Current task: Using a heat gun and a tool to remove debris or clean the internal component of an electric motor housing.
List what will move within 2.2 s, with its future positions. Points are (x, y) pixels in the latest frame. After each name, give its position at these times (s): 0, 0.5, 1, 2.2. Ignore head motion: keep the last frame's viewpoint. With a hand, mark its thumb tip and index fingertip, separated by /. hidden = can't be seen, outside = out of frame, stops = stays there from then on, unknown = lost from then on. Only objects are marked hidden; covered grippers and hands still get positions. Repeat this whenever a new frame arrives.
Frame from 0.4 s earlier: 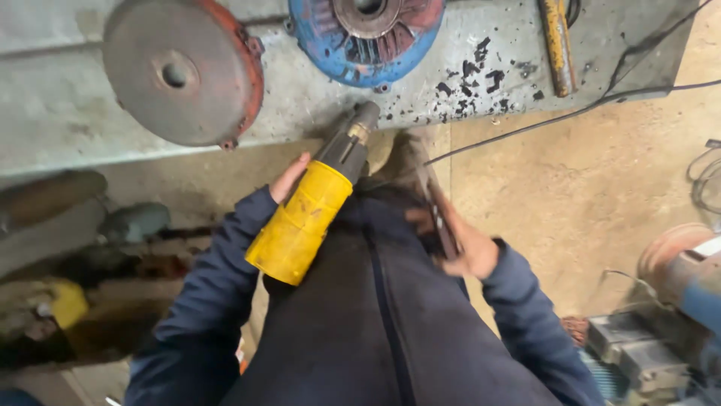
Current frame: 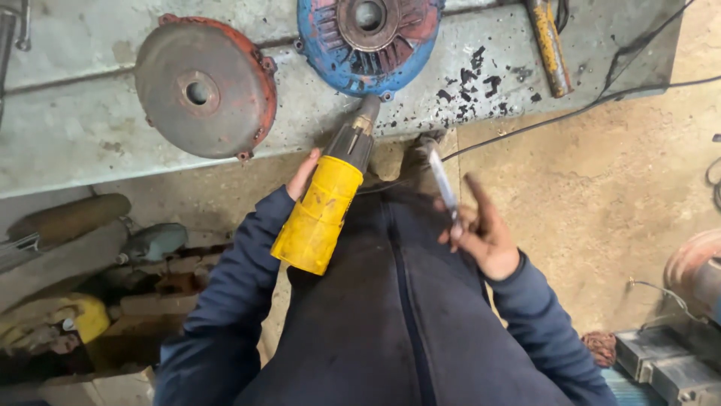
yellow heat gun: (327, 194) (330, 197) (324, 190) (317, 181)
long flat metal scraper tool: (443, 185) (444, 77) (432, 92) (407, 111)
left hand: (315, 147)/(352, 168) (315, 156)/(353, 176) (312, 147)/(354, 173) (313, 131)/(348, 152)
right hand: (457, 232)/(470, 178) (450, 112)/(458, 109) (434, 125)/(443, 109) (409, 144)/(414, 122)

